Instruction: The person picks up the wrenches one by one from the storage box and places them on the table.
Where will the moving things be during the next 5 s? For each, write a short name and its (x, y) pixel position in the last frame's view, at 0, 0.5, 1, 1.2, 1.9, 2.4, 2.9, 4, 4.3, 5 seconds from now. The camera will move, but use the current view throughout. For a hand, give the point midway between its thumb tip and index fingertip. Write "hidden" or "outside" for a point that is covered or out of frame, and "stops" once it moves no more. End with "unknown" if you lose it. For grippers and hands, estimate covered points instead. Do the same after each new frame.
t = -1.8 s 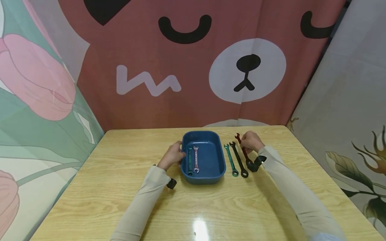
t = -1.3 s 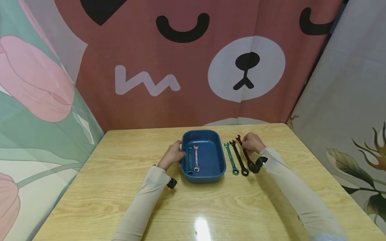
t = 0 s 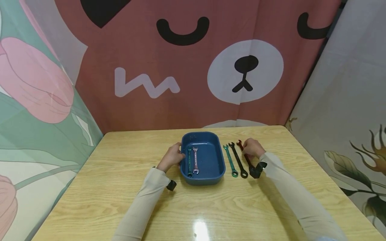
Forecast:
right hand: (245, 153) (245, 153) (245, 153) (245, 152) (241, 144) (240, 142) (240, 142) (237, 142) (236, 141) (231, 142)

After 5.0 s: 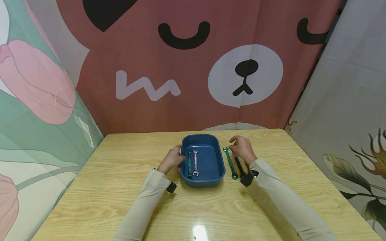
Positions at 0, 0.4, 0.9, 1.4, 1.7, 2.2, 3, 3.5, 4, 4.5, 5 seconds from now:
left hand: (185, 151) (185, 151) (185, 151) (185, 151) (185, 151) (185, 151) (186, 151) (186, 148) (188, 145) (193, 149) (196, 152)
right hand: (231, 144) (229, 145) (226, 146) (222, 147) stops

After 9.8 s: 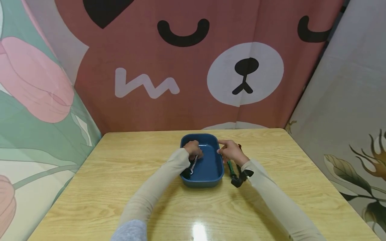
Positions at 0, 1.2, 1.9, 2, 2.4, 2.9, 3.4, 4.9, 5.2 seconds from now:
pinkish silver open-ended wrench: (195, 162) (197, 158) (198, 159) (198, 158) (197, 157) (197, 155) (197, 154) (194, 149) (193, 148)
left hand: (201, 155) (199, 155) (201, 157) (200, 156) (200, 154) (199, 153) (199, 151) (196, 148) (196, 147)

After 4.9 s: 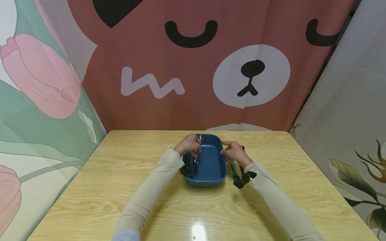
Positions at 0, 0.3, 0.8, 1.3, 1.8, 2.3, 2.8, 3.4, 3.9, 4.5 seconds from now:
pinkish silver open-ended wrench: (198, 149) (197, 148) (195, 146) (192, 145) (189, 144) (186, 145) (183, 145) (180, 147) (179, 149) (178, 152)
left hand: (201, 148) (201, 147) (199, 146) (196, 144) (193, 142) (190, 142) (187, 141) (184, 144) (183, 146) (182, 150)

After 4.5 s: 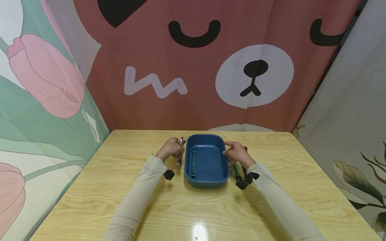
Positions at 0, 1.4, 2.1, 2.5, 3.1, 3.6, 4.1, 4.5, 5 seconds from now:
pinkish silver open-ended wrench: (180, 152) (179, 159) (178, 161) stops
left hand: (184, 150) (181, 156) (180, 158) (180, 159) stops

